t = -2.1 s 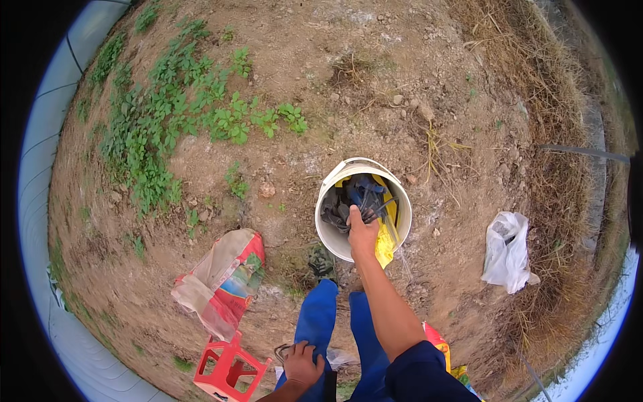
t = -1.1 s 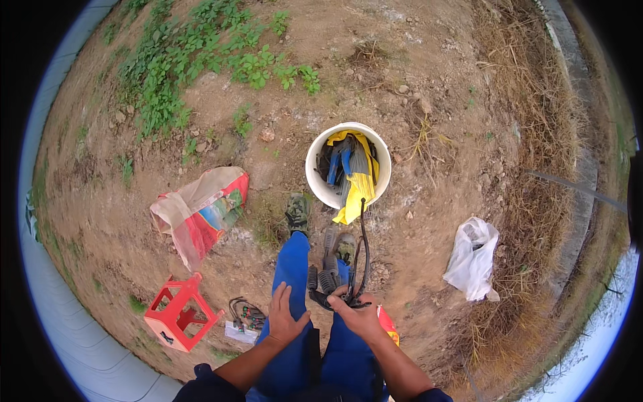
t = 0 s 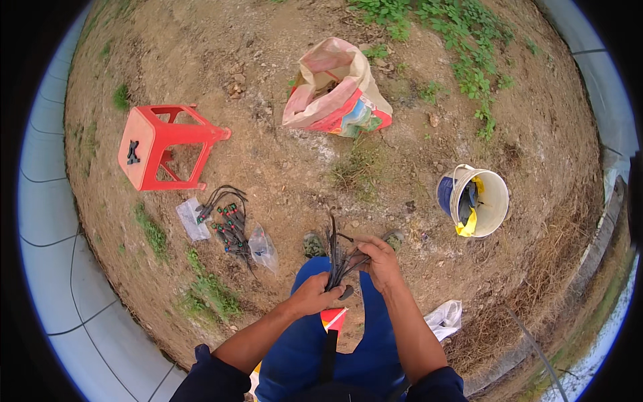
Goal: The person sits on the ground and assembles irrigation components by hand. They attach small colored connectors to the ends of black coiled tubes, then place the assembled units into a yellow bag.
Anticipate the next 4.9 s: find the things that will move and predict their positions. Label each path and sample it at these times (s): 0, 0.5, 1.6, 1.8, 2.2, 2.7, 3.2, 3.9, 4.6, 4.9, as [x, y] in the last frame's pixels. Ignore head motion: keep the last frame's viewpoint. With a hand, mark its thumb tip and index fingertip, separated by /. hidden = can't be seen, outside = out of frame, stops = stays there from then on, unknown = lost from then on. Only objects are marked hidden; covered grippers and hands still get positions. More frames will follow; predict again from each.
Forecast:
black tube with ribbed weight: [340, 266] [321, 232] [318, 221] [317, 218] [309, 233] [312, 222] [315, 221] [317, 227] [299, 233] [291, 243]
black tube with ribbed weight: hidden [312, 272] [276, 224] [274, 230] [293, 235] [307, 224] [315, 220] [297, 231] [311, 209] [307, 231]
pair of black tubes with ribbed weights: hidden [307, 278] [306, 218] stops
left hand: [340, 290]/[338, 288] [323, 265]/[325, 272] [279, 209]/[283, 210] [268, 209]/[282, 207] [296, 226]/[315, 225] [319, 218]/[322, 230] [325, 216]/[328, 228] [283, 206]/[290, 212] [259, 217]/[265, 206] [247, 223]/[250, 213]
right hand: [361, 241]/[353, 237] [318, 217]/[321, 221] [308, 200]/[305, 196] [306, 198]/[304, 195] [298, 191]/[297, 190] [295, 180]/[290, 175] [297, 184]/[291, 172] [301, 229]/[282, 228] [312, 220]/[304, 214] [306, 242]/[300, 234]

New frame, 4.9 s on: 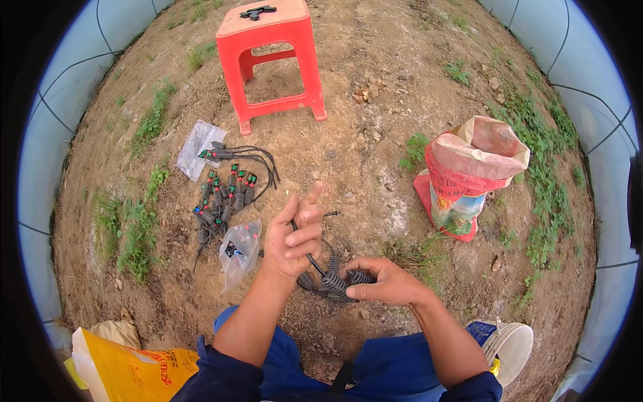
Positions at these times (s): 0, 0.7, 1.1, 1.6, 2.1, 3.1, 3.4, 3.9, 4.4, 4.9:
black tube with ribbed weight: [327, 277] [354, 277] [355, 270] [386, 256] [378, 245] [378, 282] [380, 286] [377, 289] [378, 292] [374, 287]
black tube with ribbed weight: [360, 278] [376, 263] [380, 256] [400, 254] [394, 236] [395, 270] [394, 273] [391, 275] stops
left hand: [292, 194]/[319, 183] [248, 192]/[273, 190] [247, 184]/[263, 182] [353, 254]/[358, 219] [379, 253]/[366, 248] [254, 242]/[253, 243] [260, 234]/[256, 233] [267, 232]/[266, 231] [272, 232]/[270, 230] [250, 261]/[249, 260]
right hand: [347, 292]/[340, 275] [369, 272]/[348, 263] [375, 266]/[355, 256] [395, 241]/[383, 242] [385, 233]/[389, 241] [373, 278]/[375, 264] [375, 286]/[378, 273] [372, 291]/[376, 277] [371, 292]/[375, 280] [370, 284]/[368, 275]

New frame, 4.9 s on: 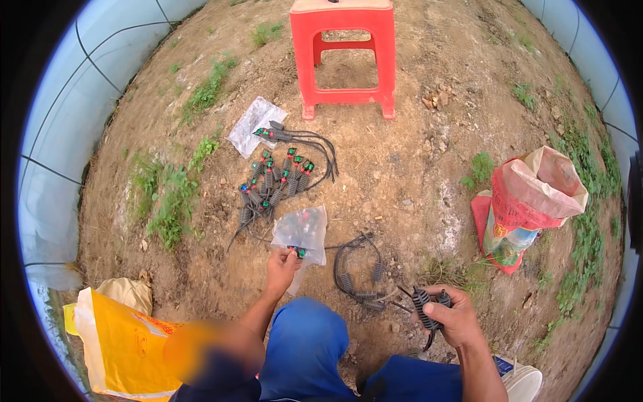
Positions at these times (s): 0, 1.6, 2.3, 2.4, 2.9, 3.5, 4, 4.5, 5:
black tube with ribbed weight: [425, 309] [373, 324] [371, 325] [373, 324] [367, 320] [339, 203] [312, 134] [307, 139] [317, 150]
black tube with ribbed weight: [443, 301] [394, 330] [393, 329] [397, 326] [398, 315] [427, 287] [433, 269] [426, 290] [424, 286]
small red and green connector: [297, 252] [355, 306] [360, 314] [360, 314] [356, 312] [310, 185] [287, 125] [292, 122] [297, 120]
left hand: [292, 251]/[291, 250] [356, 262]/[352, 293] [369, 286]/[354, 299] [369, 285]/[353, 299] [370, 283]/[351, 297] [324, 160]/[313, 177] [294, 111]/[287, 123] [280, 113]/[275, 119] [293, 252]/[297, 247]
right hand: [423, 305]/[420, 293] [367, 336]/[379, 313] [368, 336]/[378, 322] [367, 334]/[377, 322] [364, 327]/[373, 319] [407, 288]/[407, 283] [412, 270]/[415, 260] [405, 291]/[410, 280] [410, 294]/[416, 284]

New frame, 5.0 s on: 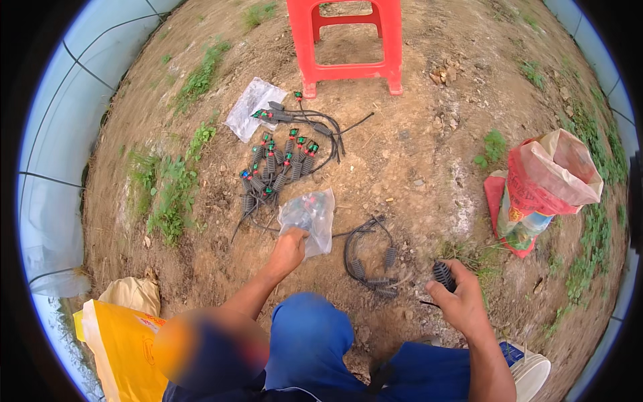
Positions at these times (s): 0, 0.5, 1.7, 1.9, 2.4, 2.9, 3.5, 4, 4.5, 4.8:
black tube with ribbed weight: [443, 276] [447, 292] [441, 301] [428, 311] [444, 311] [436, 320] [420, 320] [417, 316] [412, 321] [408, 300]
small red and green connector: hidden hidden [307, 236] [309, 261] [390, 237] [389, 269] [386, 275] [393, 280] [394, 289] [383, 260]
left hand: [302, 239]/[307, 234] [317, 223]/[313, 209] [308, 239]/[306, 235] [304, 260]/[307, 260] [380, 236]/[390, 229] [382, 230]/[391, 259] [386, 228]/[388, 266] [403, 236]/[393, 268] [403, 243]/[386, 274] [378, 217]/[376, 249]
right hand: [429, 285]/[435, 274] [432, 297]/[436, 284] [425, 304]/[430, 286] [410, 315]/[413, 289] [413, 302]/[416, 274] [410, 308]/[415, 279] [398, 308]/[411, 280] [396, 307]/[414, 282] [392, 308]/[401, 292] [389, 290]/[393, 269]

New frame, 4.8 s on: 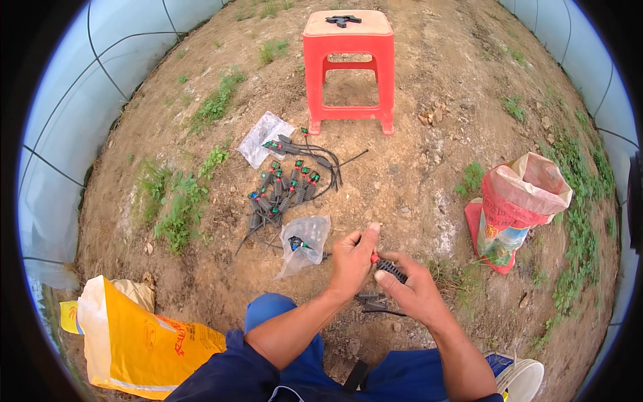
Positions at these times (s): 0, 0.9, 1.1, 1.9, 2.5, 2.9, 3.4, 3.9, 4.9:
black tube with ribbed weight: [392, 271] [317, 131] [313, 126] [308, 150] stops
black tube with gray ribbed weight: [377, 300] [377, 300] [377, 300] [377, 300] [415, 271] [425, 274] [426, 263] [403, 248] [424, 274]
black tube with ribbed weight: [352, 281] [352, 281] [352, 281] [352, 281] [410, 281] [433, 287] [425, 276] [403, 263] [405, 281]
small red and green connector: [373, 256] [305, 124] [292, 125] hidden hidden hidden [301, 140] stops
left hand: [369, 222]/[367, 249] [309, 117]/[317, 125] [311, 115]/[310, 128] [345, 250]/[339, 245] [446, 256]/[434, 253] [454, 238]/[452, 230] [427, 272]/[425, 255] [416, 254]/[409, 240] [431, 285]/[428, 261]
right hand: [378, 277]/[381, 265] [406, 280]/[410, 260] [407, 294]/[413, 272] [423, 294]/[426, 276] [383, 291]/[388, 269] [479, 230]/[458, 252] [480, 238]/[462, 245] [430, 258]/[427, 273] [426, 286]/[424, 263]

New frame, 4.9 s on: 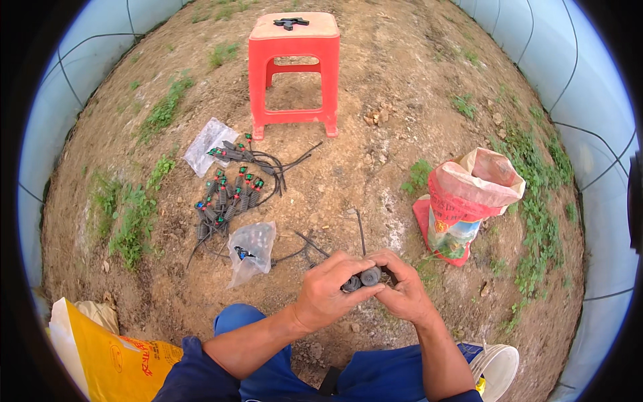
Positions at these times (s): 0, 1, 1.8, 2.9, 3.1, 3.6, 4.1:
black tube with gray ribbed weight: [370, 275] [372, 287] [377, 300] [272, 195] [297, 213] [339, 237] [355, 252]
black tube with ribbed weight: [350, 284] [352, 295] [343, 304] [261, 229] [282, 243] [313, 253] [329, 268]
left hand: [376, 287]/[369, 264] [380, 299]/[376, 266] [372, 313]/[372, 270] [242, 190]/[257, 200] [272, 198]/[283, 210] [337, 249]/[330, 224] [347, 265]/[354, 238]
right hand: [372, 288]/[366, 265] [369, 294]/[361, 269] [377, 306]/[367, 281] [388, 288]/[377, 317] [410, 309]/[390, 331] [395, 331]/[375, 351] [385, 328]/[364, 345]

